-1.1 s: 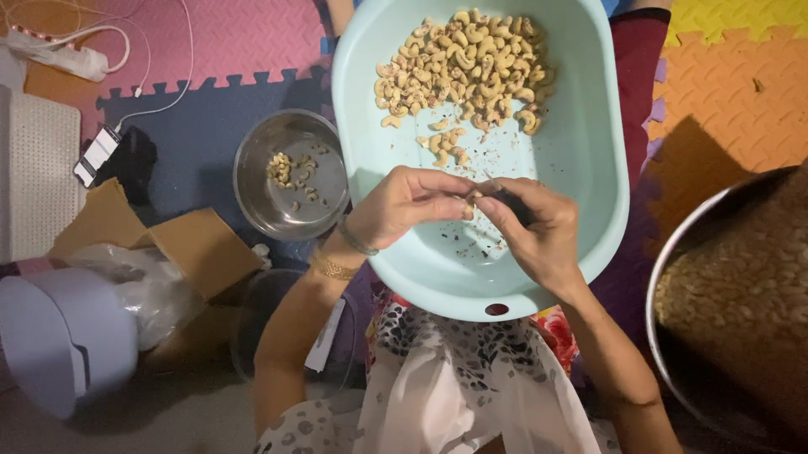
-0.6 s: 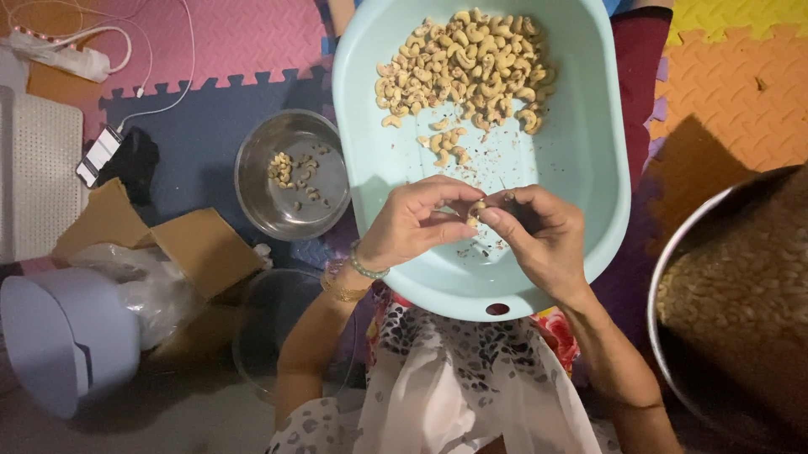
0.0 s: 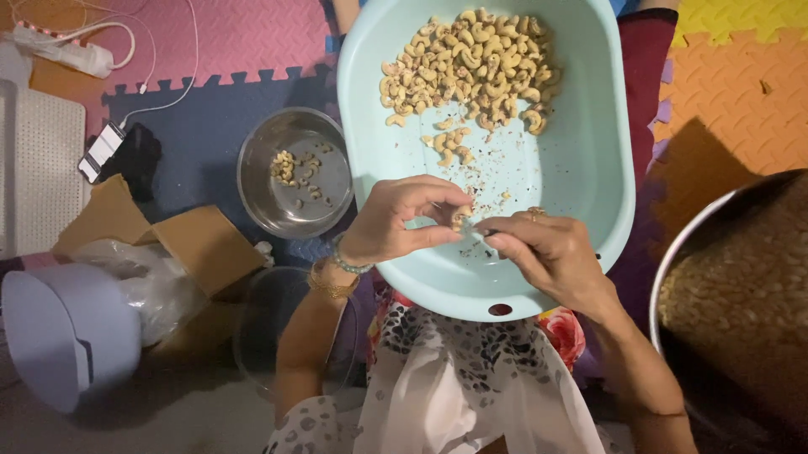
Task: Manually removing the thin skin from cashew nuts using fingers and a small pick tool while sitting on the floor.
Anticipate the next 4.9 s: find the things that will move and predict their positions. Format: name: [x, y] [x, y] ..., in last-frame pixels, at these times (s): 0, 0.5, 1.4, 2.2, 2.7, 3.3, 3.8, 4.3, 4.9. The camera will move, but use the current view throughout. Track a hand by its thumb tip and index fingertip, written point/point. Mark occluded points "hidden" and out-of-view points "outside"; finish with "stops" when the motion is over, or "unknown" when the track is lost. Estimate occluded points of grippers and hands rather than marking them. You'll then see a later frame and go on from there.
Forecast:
single cashew nut: [461, 217] [469, 223] [470, 218] [468, 202] [468, 206] [469, 198] [468, 202] [463, 205] [465, 216]
small black-handled pick tool: [525, 240] [538, 241] [534, 231] [522, 223] [530, 228] [529, 217] [529, 228] [528, 224] [532, 236]
left hand: [456, 236]/[466, 199] [462, 236]/[477, 207] [468, 237]/[477, 203] [467, 223]/[471, 190] [471, 227]/[471, 191] [469, 220]/[470, 189] [470, 224]/[470, 188] [465, 225]/[466, 191] [465, 234]/[471, 200]
right hand: [495, 240]/[481, 231] [493, 240]/[480, 231] [488, 229]/[483, 218] [491, 220]/[481, 214] [487, 217]/[481, 212] [499, 208]/[493, 195] [483, 215]/[479, 210] [503, 221]/[492, 213] [488, 230]/[478, 222]

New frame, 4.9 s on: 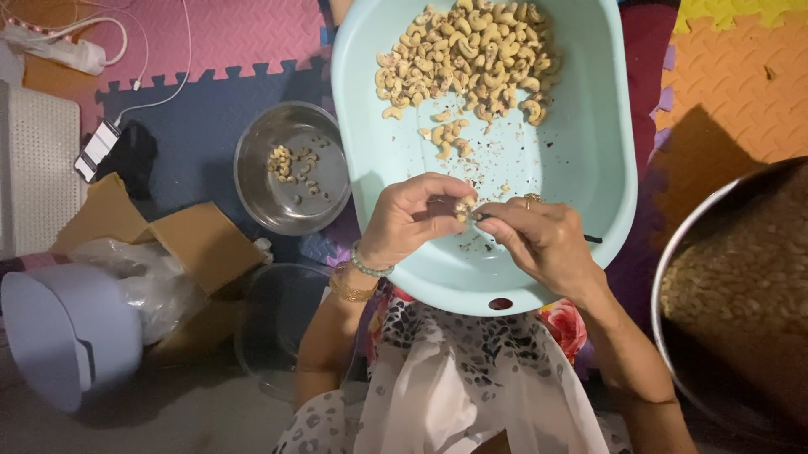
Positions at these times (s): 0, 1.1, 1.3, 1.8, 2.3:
small black-handled pick tool: [532, 227] [523, 220] [523, 231] [520, 225] [516, 219]
right hand: [487, 222]/[477, 214] [494, 210]/[479, 205] [486, 220]/[474, 214] [479, 218]/[469, 213] [470, 212]/[465, 204]

